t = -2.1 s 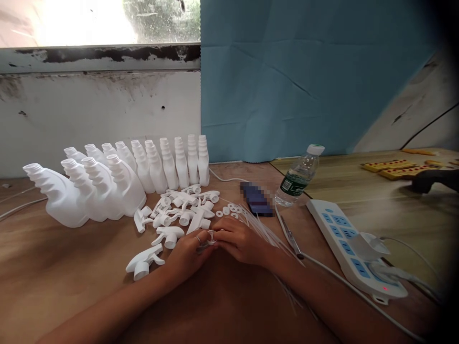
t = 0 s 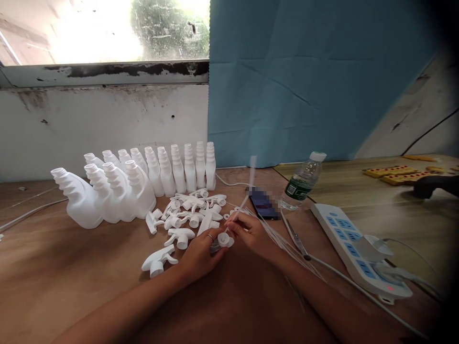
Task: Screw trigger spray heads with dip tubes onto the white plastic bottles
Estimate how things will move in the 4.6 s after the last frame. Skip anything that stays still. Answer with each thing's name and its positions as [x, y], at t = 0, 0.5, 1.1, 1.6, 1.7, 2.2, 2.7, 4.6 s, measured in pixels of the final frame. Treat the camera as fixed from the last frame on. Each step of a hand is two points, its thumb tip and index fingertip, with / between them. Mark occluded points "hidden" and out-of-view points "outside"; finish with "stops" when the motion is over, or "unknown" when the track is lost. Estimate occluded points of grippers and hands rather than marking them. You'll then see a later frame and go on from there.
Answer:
white trigger spray head: [222, 242] [222, 241] [222, 241] [220, 243] [220, 242] [229, 253] [293, 189] [232, 187]
white plastic bottle: [142, 193] [142, 193] [142, 193] [142, 193] [142, 193] [142, 193] [142, 193] [227, 241]
thin translucent dip tube: [245, 200] [232, 199] [233, 193] [220, 202] [220, 201] [216, 232] [246, 193] hidden
left hand: [224, 249]/[228, 230] [223, 248]/[227, 231] [225, 248]/[227, 231] [224, 248]/[224, 226] [224, 247]/[220, 221] [223, 249]/[216, 220] [146, 198]/[131, 185] [213, 247]/[215, 226]
right hand: [228, 223]/[229, 229] [225, 232]/[228, 238] [225, 230]/[229, 239] [221, 233]/[228, 241] [223, 232]/[226, 238] [229, 246]/[219, 237] [279, 193]/[273, 189] [236, 200]/[223, 202]

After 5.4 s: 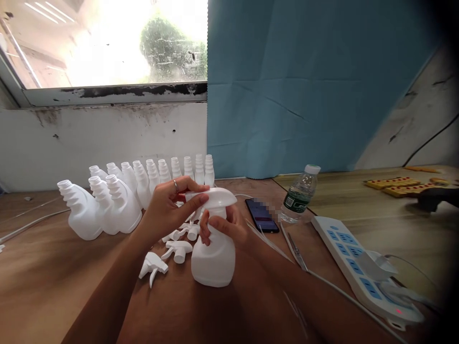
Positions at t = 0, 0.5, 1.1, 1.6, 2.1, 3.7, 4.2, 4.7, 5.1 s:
white trigger spray head: [217, 200] [215, 213] [213, 216] [213, 216] [212, 216] hidden hidden hidden hidden
white trigger spray head: [153, 265] [153, 265] [153, 265] [153, 265] [153, 265] [153, 265] [153, 265] [153, 265] [167, 285]
white plastic bottle: [213, 256] [213, 259] [214, 261] [218, 259] [218, 258] hidden hidden [46, 233] [46, 233]
left hand: [207, 197]/[207, 194] [202, 209]/[199, 214] [201, 210]/[191, 219] stops
right hand: [213, 218]/[207, 224] [208, 235]/[207, 215] [204, 239]/[198, 208] [210, 234]/[209, 218] [210, 236]/[207, 221] [256, 215]/[250, 210] [258, 222]/[251, 223] [249, 241]/[239, 237] [244, 247]/[242, 245]

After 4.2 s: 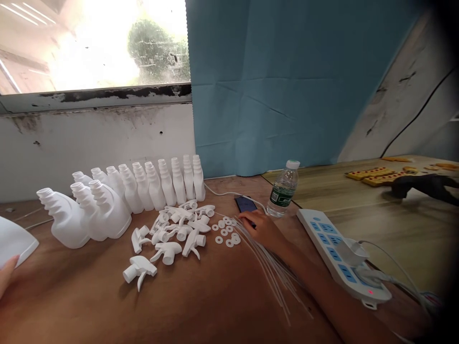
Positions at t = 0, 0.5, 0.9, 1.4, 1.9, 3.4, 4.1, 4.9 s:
white trigger spray head: [141, 268] [141, 268] [148, 286] [216, 263] [203, 254] [210, 258] stops
small white ring gasket: hidden hidden hidden [232, 238] [205, 253] [209, 255] [209, 257] hidden
right hand: [244, 219]/[238, 220] [236, 237]/[227, 234] [232, 244]/[229, 242] [227, 239]/[229, 242] [217, 257]/[205, 254] [220, 253]/[209, 247] [244, 224]/[239, 223] [211, 248]/[206, 252]

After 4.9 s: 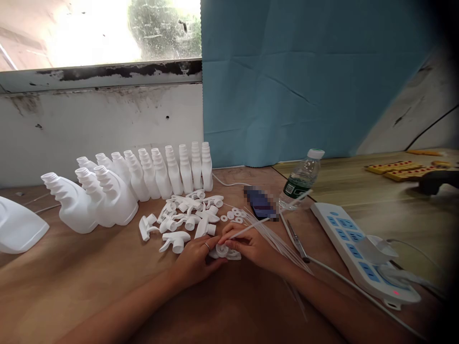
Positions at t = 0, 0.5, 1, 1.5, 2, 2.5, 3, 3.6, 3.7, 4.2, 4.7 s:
white trigger spray head: [224, 251] [224, 251] [222, 252] [221, 244] [244, 212] [252, 207] [251, 208] [271, 195] [272, 194] [264, 195] [223, 179]
white plastic bottle: [120, 200] [120, 200] [120, 200] [120, 200] [120, 200] [113, 196] [126, 195] [150, 202] [150, 203] [183, 216] [225, 252]
thin translucent dip tube: [268, 219] [268, 217] [240, 243] [213, 249] [185, 255] [208, 242] [211, 251] [224, 193] [224, 192] [236, 203] hidden
left hand: [225, 260]/[227, 241] [224, 259]/[227, 240] [225, 260]/[226, 243] [220, 251]/[219, 241] [153, 206]/[146, 195] [128, 201]/[101, 191] [134, 205]/[115, 191] [147, 209]/[149, 196] [147, 209]/[150, 196] [171, 226]/[179, 210] [210, 262]/[203, 230]
right hand: [225, 241]/[219, 244] [225, 241]/[220, 245] [223, 244]/[225, 255] [223, 256]/[221, 238] [251, 211]/[249, 207] [257, 202]/[256, 204] [257, 204]/[257, 205] [273, 195]/[275, 193] [274, 195]/[276, 193] [258, 206]/[262, 192] [224, 198]/[213, 180]

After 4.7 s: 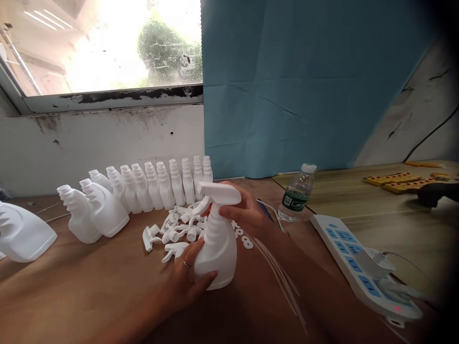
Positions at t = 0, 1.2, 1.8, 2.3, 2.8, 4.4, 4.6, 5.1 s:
white trigger spray head: [220, 194] [207, 209] [205, 208] [207, 212] [208, 210] [3, 209] [3, 209] hidden
white plastic bottle: [217, 253] [211, 259] [209, 256] [210, 260] [214, 260] [54, 238] stops
left hand: [210, 272]/[204, 240] [203, 212]/[193, 217] [200, 212]/[188, 219] [198, 213]/[186, 219] [186, 217]/[183, 196] [73, 251]/[59, 245] [124, 254]/[126, 246] [173, 264]/[182, 255]
right hand: [220, 210]/[211, 194] [208, 234]/[201, 216] [209, 230]/[197, 219] [205, 235]/[199, 220] [206, 248]/[203, 243] [246, 241]/[241, 241] [251, 245]/[243, 242] [247, 239]/[247, 241]

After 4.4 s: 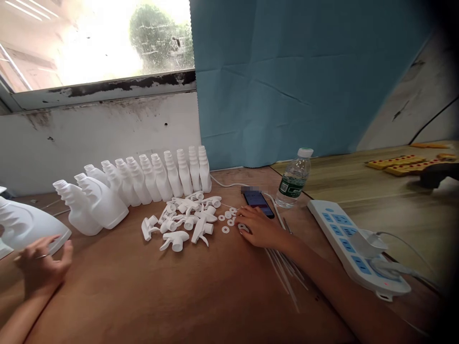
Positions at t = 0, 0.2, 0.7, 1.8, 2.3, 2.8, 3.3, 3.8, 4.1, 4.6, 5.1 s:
white trigger spray head: [175, 240] [175, 240] [175, 244] [209, 244] [210, 246] [210, 245] [209, 242] [212, 244] stops
thin translucent dip tube: hidden hidden hidden hidden hidden hidden hidden hidden hidden [273, 214] [249, 203]
small white ring gasket: hidden hidden [239, 225] [213, 242] [214, 246] [213, 245] [212, 243] [214, 247] hidden hidden hidden
left hand: [75, 243]/[60, 238] [123, 244]/[124, 236] [171, 252]/[179, 243] [216, 252]/[219, 238] [216, 255]/[218, 249] [215, 256]/[216, 251] [216, 255]/[219, 250] [216, 255]/[216, 242] [216, 253]/[217, 246] [217, 256]/[215, 242] [218, 255]/[218, 241]
right hand: [242, 228]/[237, 228] [246, 232]/[239, 229] [242, 226]/[243, 228] [223, 245]/[211, 244] [221, 251]/[212, 248] [220, 248]/[211, 248] [220, 246]/[211, 249] [253, 212]/[247, 214] [256, 219]/[249, 219] [251, 202]/[249, 197] [235, 219]/[232, 226]

